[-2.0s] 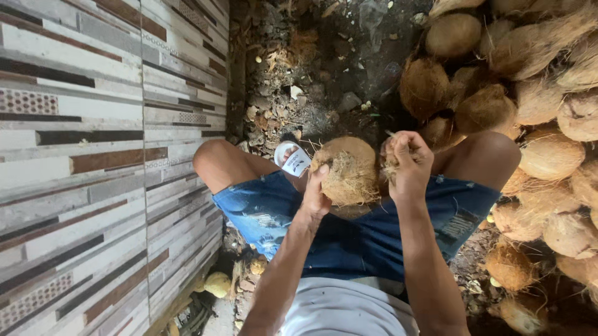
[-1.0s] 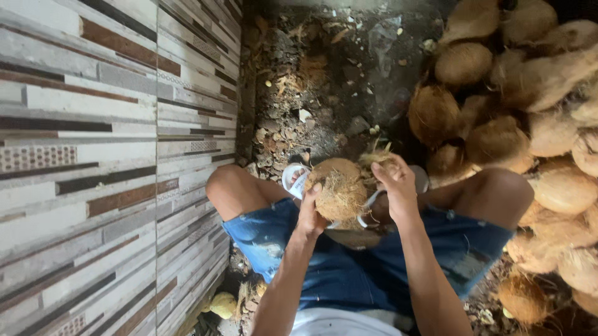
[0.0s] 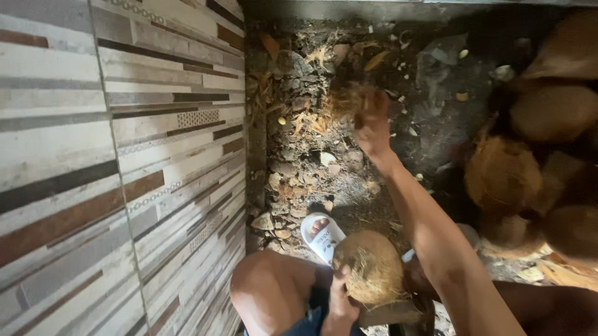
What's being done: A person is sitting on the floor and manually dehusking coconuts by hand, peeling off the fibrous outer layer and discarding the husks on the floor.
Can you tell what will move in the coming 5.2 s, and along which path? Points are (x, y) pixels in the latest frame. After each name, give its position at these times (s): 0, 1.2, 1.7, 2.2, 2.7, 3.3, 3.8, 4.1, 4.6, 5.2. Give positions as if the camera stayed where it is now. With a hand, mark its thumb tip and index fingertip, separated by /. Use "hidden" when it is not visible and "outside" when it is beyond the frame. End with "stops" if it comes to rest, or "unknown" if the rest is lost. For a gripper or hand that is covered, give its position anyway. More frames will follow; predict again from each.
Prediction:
brown dehusked coconut: (369, 268) (344, 194) (350, 190) (352, 194) (350, 192) (347, 192) (349, 193) (351, 193) (350, 191) (347, 188)
clump of coconut husk fibers: (348, 101) (310, 68) stops
left hand: (347, 270)/(358, 256) (331, 171)/(318, 173) (340, 183)/(325, 174) (336, 180)/(332, 173) (341, 177)/(325, 171) (340, 177)/(321, 175) (345, 183)/(330, 172) (343, 185)/(334, 172) (347, 178)/(327, 171) (345, 164)/(317, 167)
right hand: (355, 113)/(346, 118) (379, 183)/(375, 176) (367, 193)/(369, 192) (397, 178)/(390, 184) (361, 191)/(361, 190) (371, 183)/(371, 178) (367, 183)/(368, 180) (378, 184)/(378, 182) (368, 191)/(368, 186) (369, 177)/(366, 174)

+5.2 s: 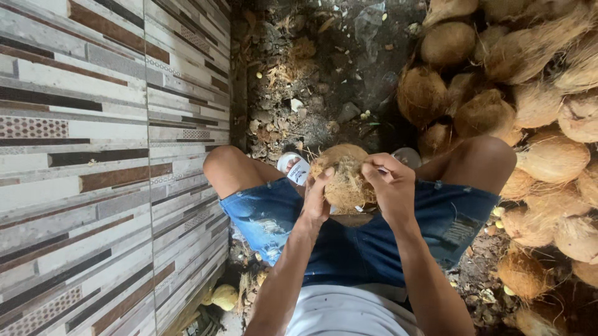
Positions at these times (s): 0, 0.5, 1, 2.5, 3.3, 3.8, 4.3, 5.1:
left hand: (341, 151)/(315, 156) (337, 162)/(319, 154) (336, 166)/(318, 154) (329, 170)/(317, 159) (338, 173)/(316, 156) (334, 172)/(322, 160) stops
right hand: (366, 164)/(363, 162) (359, 163)/(366, 192) (368, 162)/(376, 190) (376, 182)/(360, 167) (364, 178)/(367, 194) (363, 178)/(370, 194) (374, 178)/(379, 189) (362, 183)/(357, 181)

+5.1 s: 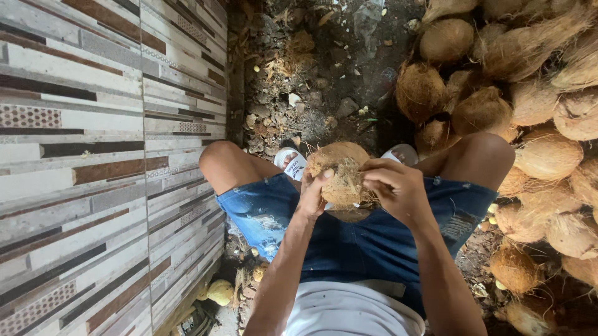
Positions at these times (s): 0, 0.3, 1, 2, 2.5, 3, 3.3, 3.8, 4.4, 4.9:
left hand: (333, 166)/(319, 152) (333, 162)/(318, 150) (333, 163)/(328, 153) (334, 161)/(316, 150) (330, 170)/(322, 166) (331, 164)/(317, 158) (339, 154)/(319, 152) (333, 158)/(346, 162) (331, 159)/(324, 152) (335, 161)/(333, 154)
right hand: (363, 179)/(358, 177) (364, 177)/(364, 170) (363, 170)/(368, 168) (363, 173)/(366, 170) (385, 157)/(385, 164) (354, 181)/(355, 169) (355, 173)/(358, 170) (371, 156)/(371, 162) (350, 180)/(351, 169) (371, 154)/(366, 157)

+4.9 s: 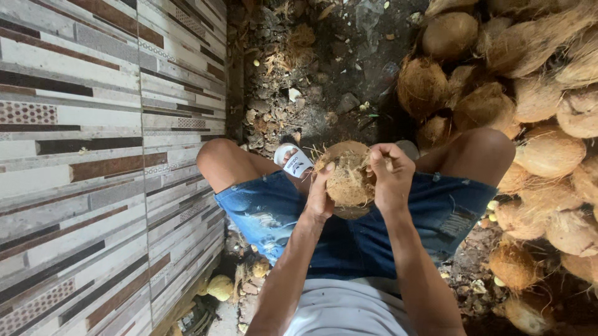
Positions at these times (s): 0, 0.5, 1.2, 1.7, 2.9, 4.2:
left hand: (336, 158)/(334, 150) (332, 156)/(318, 155) (338, 150)/(323, 152) (333, 155)/(325, 149) (334, 155)/(328, 148) (334, 160)/(324, 160)
right hand: (373, 151)/(368, 154) (367, 150)/(363, 148) (361, 157)/(361, 158) (359, 163)/(368, 146) (353, 163)/(357, 161) (369, 156)/(366, 164)

